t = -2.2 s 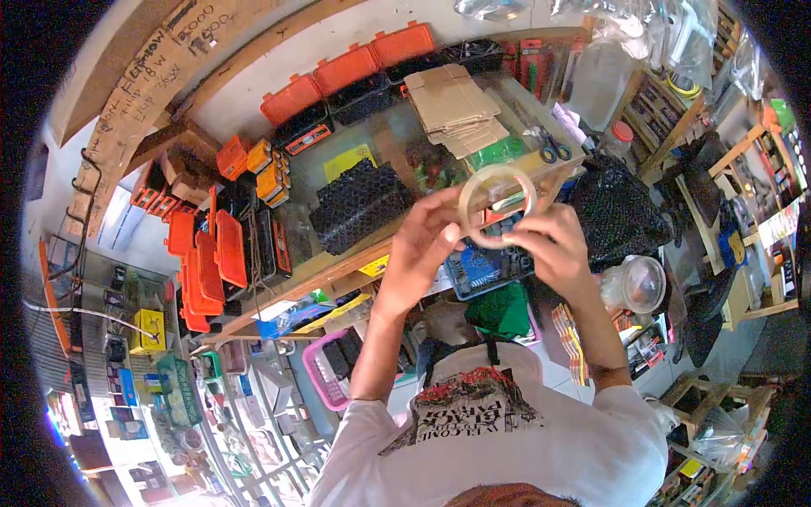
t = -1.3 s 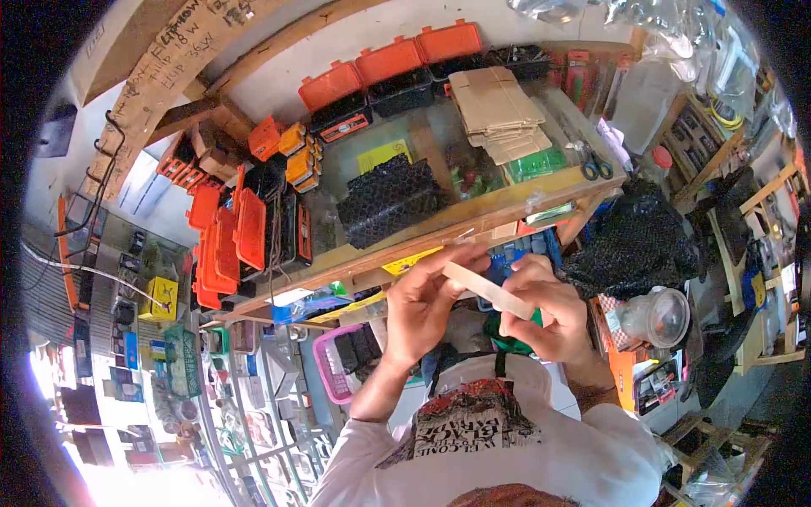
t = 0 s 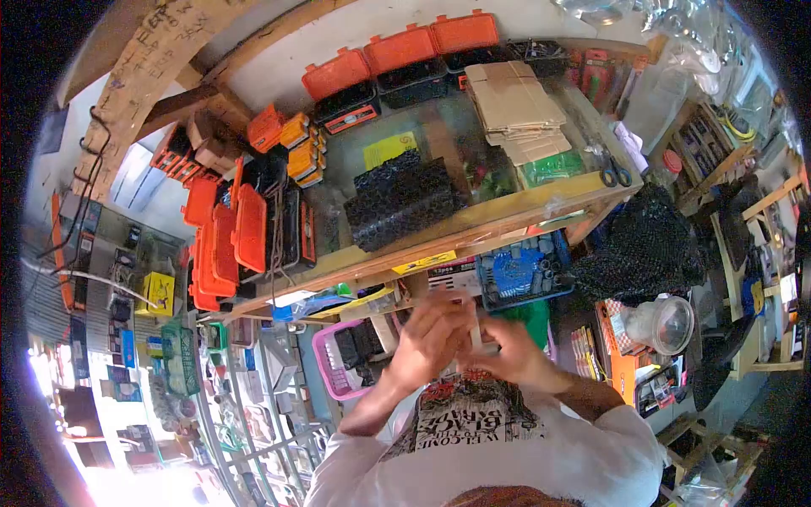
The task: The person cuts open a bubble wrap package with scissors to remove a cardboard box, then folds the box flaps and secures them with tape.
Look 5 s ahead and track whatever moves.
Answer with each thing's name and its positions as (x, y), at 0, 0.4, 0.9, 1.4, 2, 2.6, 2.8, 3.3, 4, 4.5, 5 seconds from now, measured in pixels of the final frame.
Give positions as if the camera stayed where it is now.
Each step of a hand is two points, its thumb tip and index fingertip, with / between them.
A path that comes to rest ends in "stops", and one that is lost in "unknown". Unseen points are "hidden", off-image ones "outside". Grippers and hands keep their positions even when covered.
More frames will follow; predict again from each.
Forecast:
roll of clear tape: (474, 327) (482, 366) (481, 367) (477, 370) (474, 370) (478, 369) (477, 370) (475, 367) (463, 367) (458, 372) (460, 373)
black-handled scissors: (610, 166) (610, 166) (609, 167) (616, 162) (621, 132) (606, 145) (609, 137) (595, 151) (504, 360) (489, 366) (489, 359)
left hand: (467, 327)/(466, 317) (474, 358)/(474, 348) (472, 351)/(470, 346) (470, 354)/(468, 349) (473, 360)/(469, 350) (481, 366)/(473, 356) (478, 365)/(472, 355) (477, 356)/(474, 351) (463, 349)/(456, 342) (454, 349)/(445, 342) (457, 348)/(447, 342)
right hand: (460, 365)/(464, 340) (507, 377)/(500, 358) (622, 179)/(631, 170) (615, 173)/(626, 156) (618, 153)/(623, 132) (608, 166)/(602, 127) (602, 150)/(608, 112) (586, 174)/(587, 131) (530, 381)/(517, 354) (507, 387)/(512, 364) (508, 376)/(506, 361)

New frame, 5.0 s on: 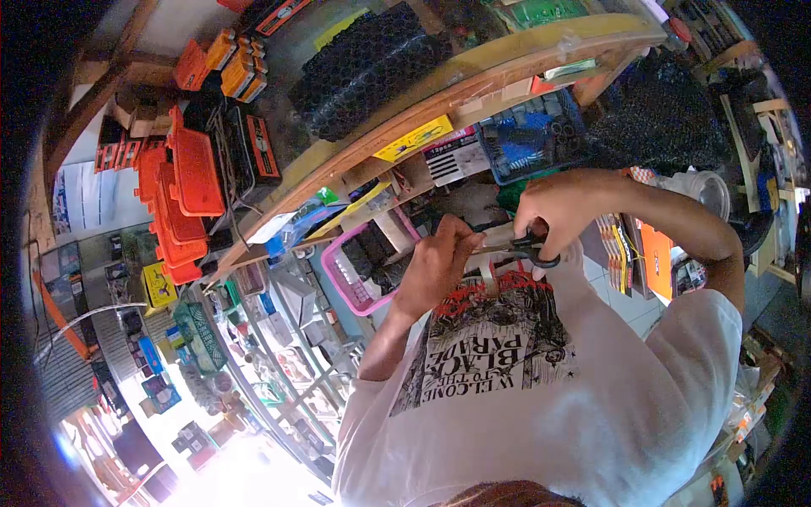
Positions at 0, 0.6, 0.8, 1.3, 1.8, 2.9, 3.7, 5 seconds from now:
roll of clear tape: (488, 274) (490, 269) (492, 268) (499, 253) (494, 259) (563, 22) (508, 8) (508, 8)
black-handled scissors: (520, 247) (524, 243) (523, 240) (611, 62) (623, 22) stops
left hand: (477, 239)/(463, 233) (485, 248)/(471, 231) (491, 256)/(469, 226) (484, 245)/(458, 222) (477, 236)/(450, 229) (524, 243)/(444, 219) (347, 258)/(429, 169) (340, 57)/(319, 56)
right hand: (548, 268)/(541, 247) (551, 258)/(541, 246) (552, 252)/(540, 239) (629, 85)/(639, 65) (636, 36)/(641, 26) (582, 72)/(574, 60) (488, 183)/(484, 167) (362, 152)/(319, 82)

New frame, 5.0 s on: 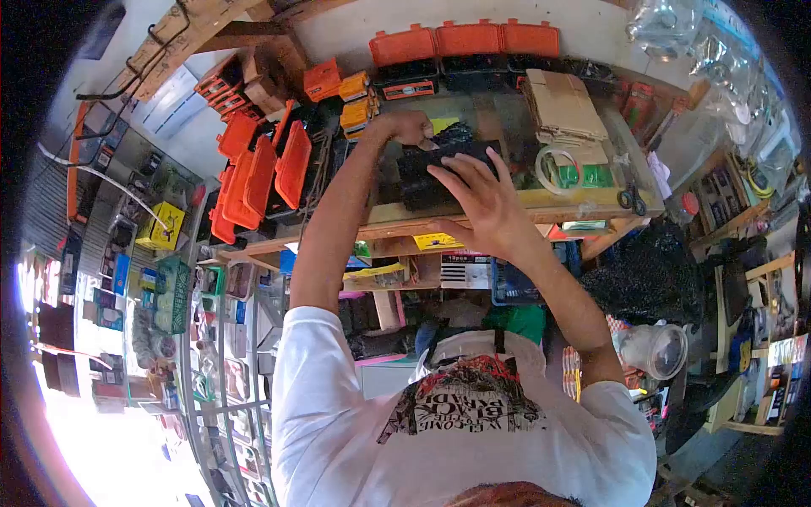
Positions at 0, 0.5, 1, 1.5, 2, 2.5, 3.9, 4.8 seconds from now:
black bubble wrap package: (441, 172) (439, 167) (452, 175) (460, 173) (457, 174) (458, 175) (468, 317) (370, 304)
left hand: (434, 152)/(419, 142) (445, 143)/(430, 131) (440, 178)/(437, 157) (448, 197)/(436, 158) unknown
right hand: (435, 226)/(436, 168) (437, 224)/(439, 169) (440, 223)/(442, 181) (453, 145)/(442, 118) (456, 158)/(426, 133) (485, 188)/(433, 138) (466, 342)/(470, 309) (358, 319)/(369, 304)

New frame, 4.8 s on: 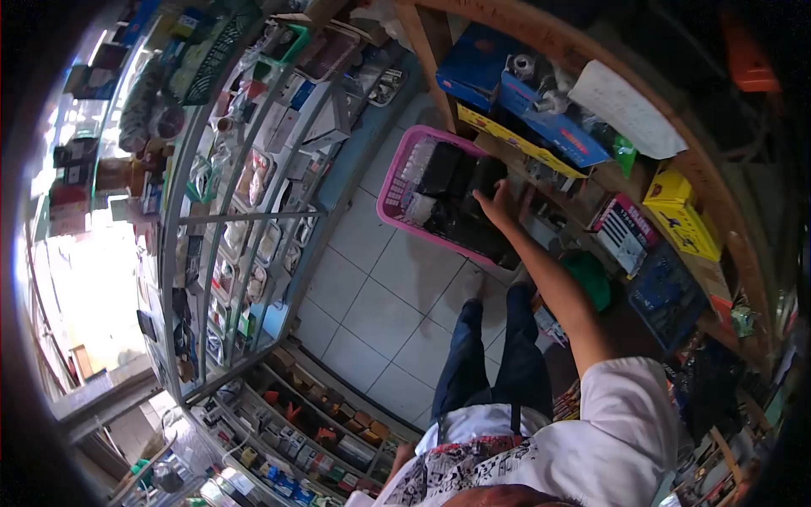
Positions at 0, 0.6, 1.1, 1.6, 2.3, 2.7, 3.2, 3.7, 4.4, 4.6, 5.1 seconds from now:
black bubble wrap package: (488, 177) (484, 178) (544, 314) stops
left hand: (419, 425)/(420, 430) (411, 414)/(412, 416) (407, 309)/(406, 306) (678, 372)/(682, 358) unknown
right hand: (475, 194)/(499, 183) (471, 193)/(487, 183) (545, 367)/(553, 370) (751, 408)/(751, 396) unknown

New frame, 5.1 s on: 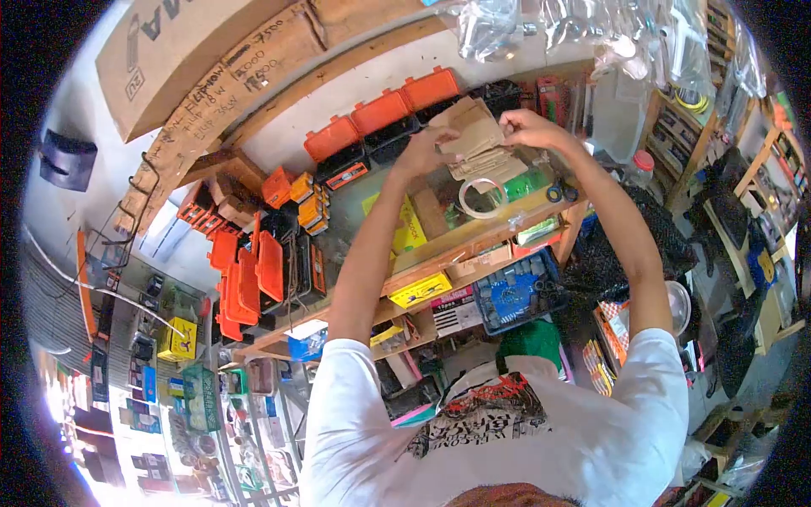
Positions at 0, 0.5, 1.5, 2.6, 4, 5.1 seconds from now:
small brown cardboard box: (479, 147) (488, 140) (458, 169) (404, 441) (395, 468) (418, 485)
stack of flattened cardboard boxes: (469, 134) (471, 128) (486, 129) stops
left hand: (461, 158)/(455, 133) (454, 159)/(472, 131) (423, 181)/(394, 158) (389, 438)/(377, 414) (375, 463)/(374, 452) (397, 473)/(402, 466)
right hand: (503, 143)/(504, 136) (501, 130)/(493, 128) (524, 173)/(511, 167) (424, 439)/(422, 409) (408, 449)/(406, 442) (426, 464)/(418, 466)

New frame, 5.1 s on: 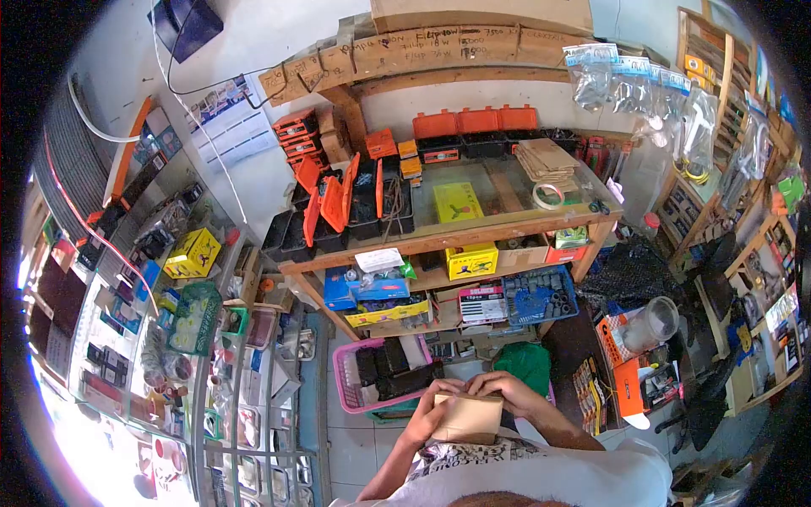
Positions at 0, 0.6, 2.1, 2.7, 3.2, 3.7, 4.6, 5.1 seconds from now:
small brown cardboard box: (468, 416) (470, 418) (468, 327) (462, 322) (450, 329) (437, 334) (440, 331) (435, 338)
left hand: (452, 399)/(457, 393) (458, 407)/(459, 394) (453, 343)/(440, 312) (454, 349)/(438, 311) (445, 354)/(426, 322) (433, 350)/(423, 330) (453, 367)/(449, 360) (443, 368)/(432, 362)
right hand: (480, 392)/(471, 395) (483, 396)/(475, 401) (514, 329)/(489, 304) (521, 336)/(492, 304) (507, 335)/(478, 312) (458, 347)/(456, 329) (464, 350)/(464, 356) (464, 354)/(469, 344)

